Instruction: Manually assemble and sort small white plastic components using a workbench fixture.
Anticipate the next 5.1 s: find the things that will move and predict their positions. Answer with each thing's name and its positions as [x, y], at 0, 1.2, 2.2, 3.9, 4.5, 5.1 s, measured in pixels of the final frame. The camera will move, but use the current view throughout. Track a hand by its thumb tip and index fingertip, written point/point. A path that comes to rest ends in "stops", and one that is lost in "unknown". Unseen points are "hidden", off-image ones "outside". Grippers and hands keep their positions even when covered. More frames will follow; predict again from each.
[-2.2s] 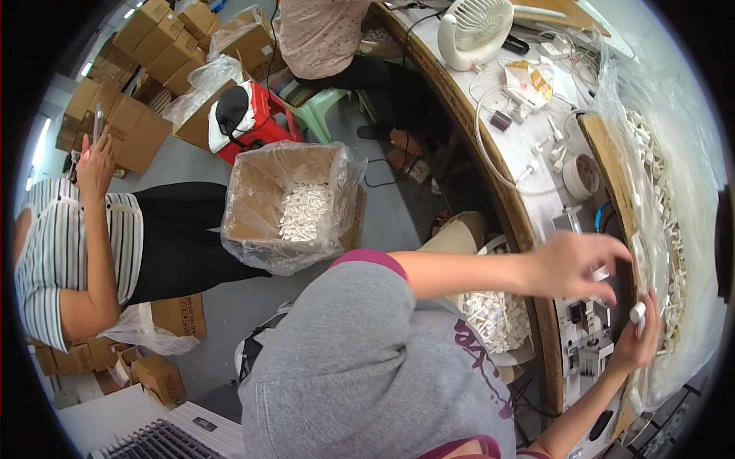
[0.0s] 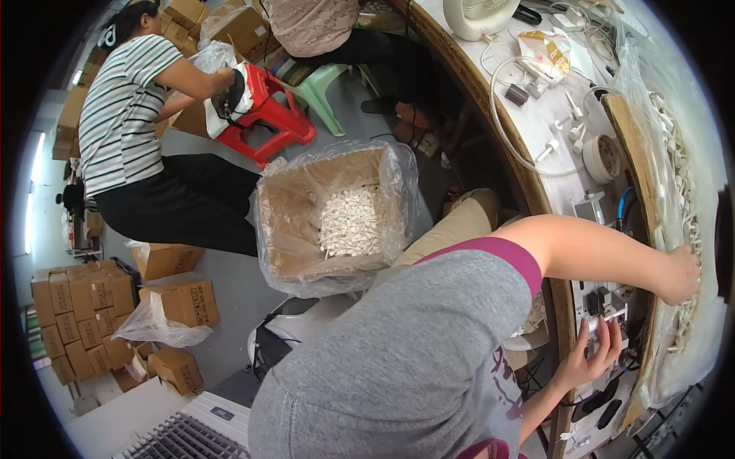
white plastic stem with cap: [593, 337] [598, 300] hidden hidden hidden hidden
white plastic stem with cap: hidden hidden hidden hidden [604, 297] [606, 313]
left hand: [673, 298]/[677, 289] [682, 293]/[684, 282] [572, 308]/[584, 306] [682, 263]/[685, 258] [570, 309]/[584, 307] [661, 279]/[669, 271]
right hand: [591, 325]/[603, 319] [574, 310]/[587, 309] [671, 274]/[677, 279] [585, 312]/[596, 311] [675, 280]/[678, 275] [604, 335]/[616, 335]

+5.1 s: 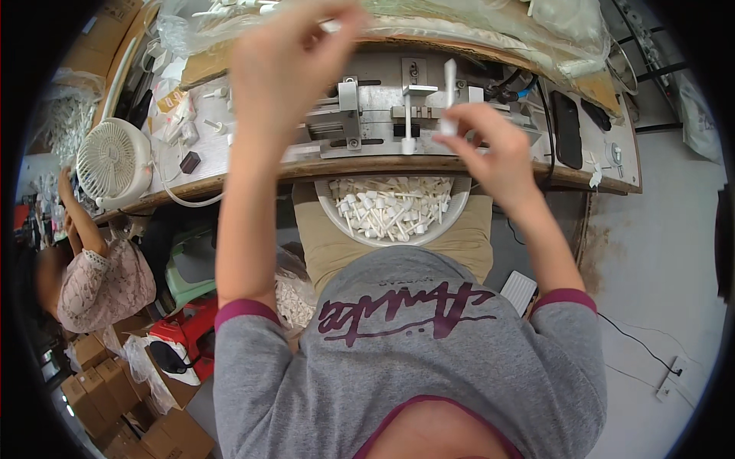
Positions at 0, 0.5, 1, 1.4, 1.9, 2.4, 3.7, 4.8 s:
white plastic stem with cap: [449, 101] [410, 108] [409, 139] hidden hidden hidden hidden hidden
white plastic stem with cap: hidden hidden hidden [327, 115] [376, 98] [402, 129] hidden hidden
white plastic stem with cap: hidden hidden hidden [421, 68] [408, 105] [411, 117] hidden hidden
white plastic stem with cap: hidden hidden hidden hidden hidden hidden [432, 81] [436, 145]
white plastic stem with cap: hidden hidden hidden hidden hidden hidden [452, 81] [443, 100]
left hand: [366, 35]/[362, 17] outside outside [333, 88]/[351, 73] [377, 139]/[375, 96] [398, 162]/[400, 141] [428, 79]/[423, 48] [440, 160]/[434, 129]
right hand: [440, 134]/[450, 112] [413, 145]/[415, 145] outside [416, 94]/[425, 75] [407, 152]/[412, 140] outside [463, 53]/[438, 49] [452, 143]/[446, 122]

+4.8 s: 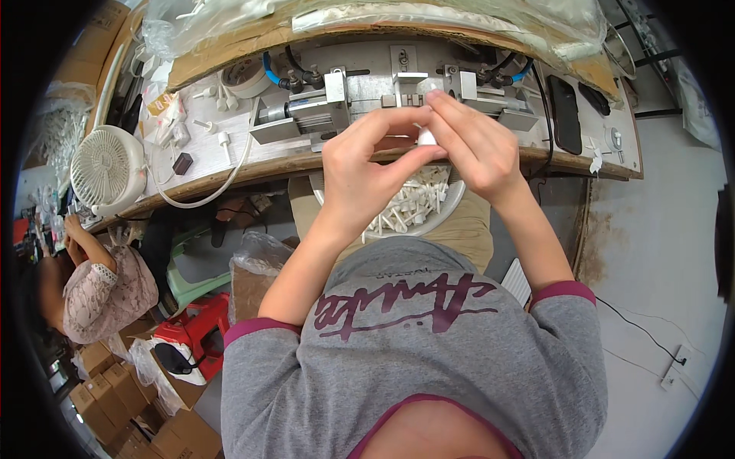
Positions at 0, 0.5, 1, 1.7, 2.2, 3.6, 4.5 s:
white plastic stem with cap: [426, 134] [397, 98] [397, 124] hidden hidden hidden hidden
white plastic stem with cap: [431, 88] [473, 62] [424, 116] [400, 113] hidden hidden hidden
white plastic stem with cap: hidden hidden hidden outside [395, 121] hidden hidden
white plastic stem with cap: hidden hidden hidden hidden hidden [408, 120] [398, 98]
white plastic stem with cap: hidden hidden hidden hidden hidden [431, 81] [457, 99]
left hand: [431, 149]/[423, 118] [404, 145]/[404, 129] outside outside [397, 155]/[398, 131] [433, 131]/[415, 90] [411, 145]/[404, 124]
right hand: [443, 131]/[436, 110] [480, 91]/[482, 67] [429, 146]/[431, 129] [420, 103]/[423, 87] outside [419, 98]/[425, 78] [446, 133]/[451, 111]

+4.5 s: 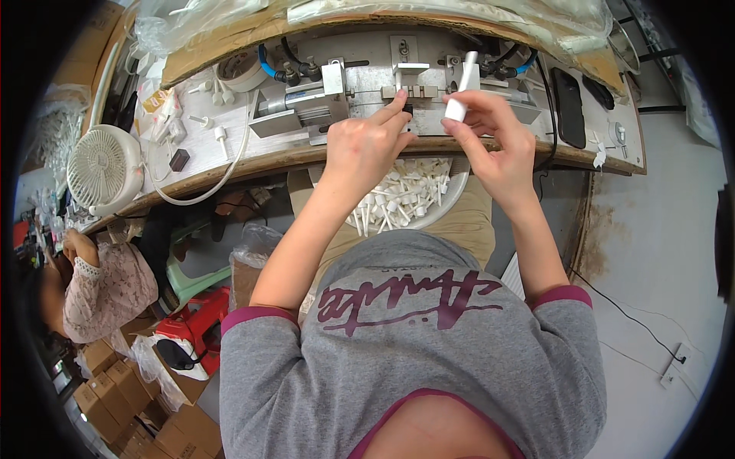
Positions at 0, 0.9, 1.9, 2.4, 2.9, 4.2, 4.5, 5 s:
cardboard box with plastic liner: [250, 266] [250, 266] [250, 266] [250, 266] [250, 266] [250, 266] [250, 266] [262, 331]
white plastic stem with cap: [462, 90] [400, 103] hidden hidden hidden hidden hidden hidden
white plastic stem with cap: hidden hidden [404, 103] [399, 87] hidden hidden hidden hidden
white plastic stem with cap: hidden hidden outside [369, 74] [395, 98] hidden hidden hidden
left hand: [414, 136]/[406, 115] outside [395, 20]/outside [377, 115]/[374, 87] [397, 141]/[398, 121] [397, 211]/[390, 186] [312, 243]/[295, 227] [304, 252]/[301, 258]
right hand: [450, 125]/[455, 102] [413, 100]/[414, 79] [407, 141]/[409, 123] [408, 136]/[405, 123] outside [403, 133]/[403, 118] [412, 130]/[412, 112] [415, 203]/[406, 187]

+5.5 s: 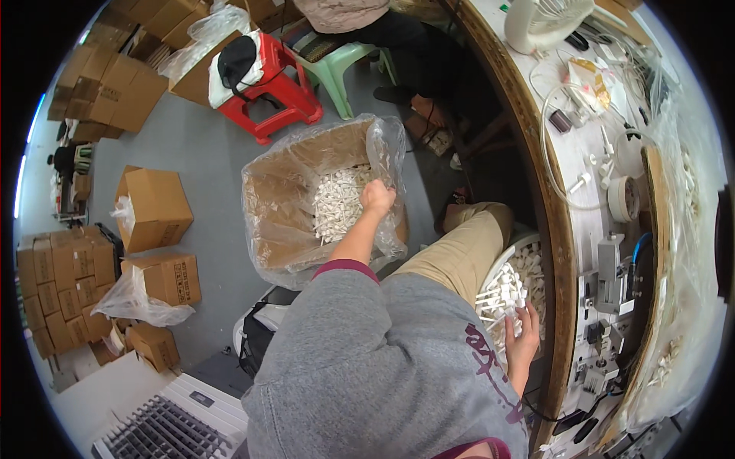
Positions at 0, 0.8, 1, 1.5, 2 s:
cardboard box with plastic liner: [325, 201] [309, 205] [390, 227] stops
left hand: [391, 190]/[381, 189] [377, 203]/[355, 178] [435, 198]/[443, 165] [501, 247]/[512, 222] [492, 279]/[519, 266]
right hand: [509, 321]/[518, 312] [510, 327]/[524, 317] [483, 324]/[510, 309] [488, 306]/[516, 291] [499, 303]/[522, 287]

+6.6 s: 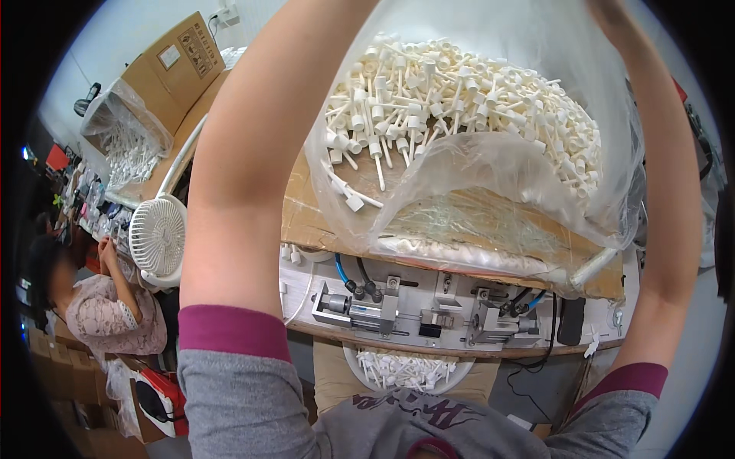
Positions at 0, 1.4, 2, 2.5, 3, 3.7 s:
large clear plastic bag of white parts: [465, 126] [461, 142] [429, 144] [403, 115] [442, 106] [431, 115]
left hand: outside outside [411, 20]/outside [376, 181]/[315, 114] [348, 141]/[337, 99] [396, 212]/[400, 200]

